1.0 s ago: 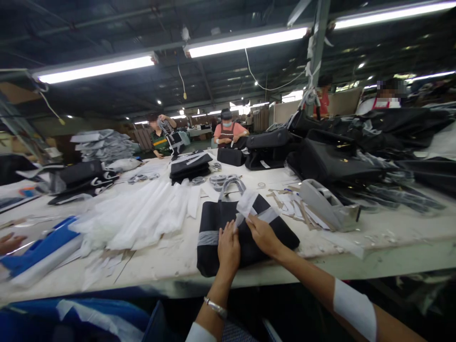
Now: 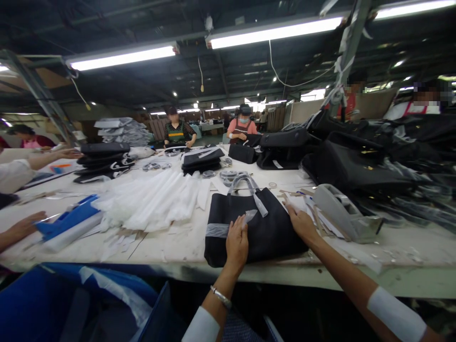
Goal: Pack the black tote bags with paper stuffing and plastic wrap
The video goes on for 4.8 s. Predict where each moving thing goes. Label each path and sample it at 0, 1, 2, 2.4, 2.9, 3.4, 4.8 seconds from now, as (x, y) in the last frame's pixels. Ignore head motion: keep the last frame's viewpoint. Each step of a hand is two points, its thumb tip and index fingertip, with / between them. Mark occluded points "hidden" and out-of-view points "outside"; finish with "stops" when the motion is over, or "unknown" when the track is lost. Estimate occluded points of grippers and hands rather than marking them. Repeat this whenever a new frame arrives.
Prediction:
translucent white wrap strip: (234, 226) (248, 224) (248, 222) (249, 222) (236, 228) (227, 232) (248, 219)
left hand: (245, 224)/(247, 215) (232, 206)/(236, 202) (240, 232)/(240, 225) (240, 232)/(238, 226) (229, 215)/(230, 211) (190, 212)/(190, 216) (250, 206)/(250, 209)
right hand: (288, 205)/(284, 208) (221, 230)/(220, 214) (206, 259)/(203, 232) (262, 226)/(257, 216) (244, 244)/(239, 227) (231, 253)/(227, 231) (220, 242)/(217, 222)

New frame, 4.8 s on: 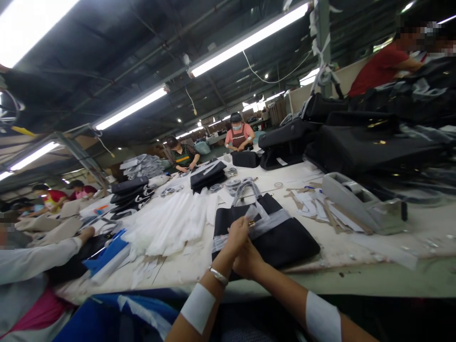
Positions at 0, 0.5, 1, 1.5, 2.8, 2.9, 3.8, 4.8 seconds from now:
left hand: (248, 216)/(252, 218) (214, 221)/(217, 209) (218, 221)/(222, 212) (257, 229)/(259, 219) (270, 233)/(262, 218) (270, 234)/(263, 218) (261, 239)/(261, 218) (265, 228)/(261, 214)
right hand: (227, 257)/(222, 238) (233, 254)/(224, 231) (260, 250)/(254, 232) (262, 250)/(253, 234) (305, 228)/(289, 214) (305, 228)/(291, 215) (281, 243)/(270, 227) (268, 247)/(256, 240)

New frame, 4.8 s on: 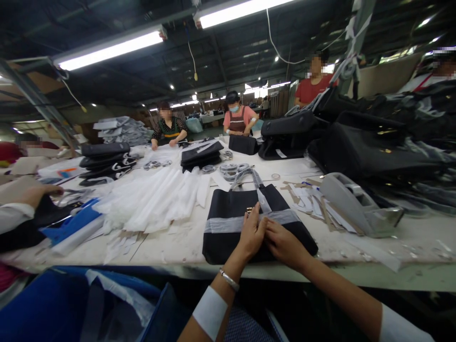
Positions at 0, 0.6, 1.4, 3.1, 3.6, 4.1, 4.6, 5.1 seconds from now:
piece of clear tape: hidden hidden hidden hidden (416, 202) (408, 222) (399, 243) (258, 218)
left hand: (264, 218)/(262, 203) (261, 216)/(259, 201) (255, 225)/(256, 209) (255, 241)/(256, 224) unknown
right hand: (265, 237)/(253, 229) (264, 216)/(267, 205) (266, 220)/(264, 212) unknown

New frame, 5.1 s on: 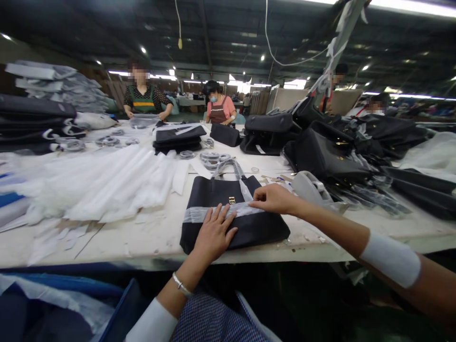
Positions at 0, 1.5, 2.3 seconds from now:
piece of clear tape: (242, 207) (243, 208) (253, 208)
right hand: (250, 204)/(257, 205) (251, 207)/(255, 209) (264, 199)/(263, 194)

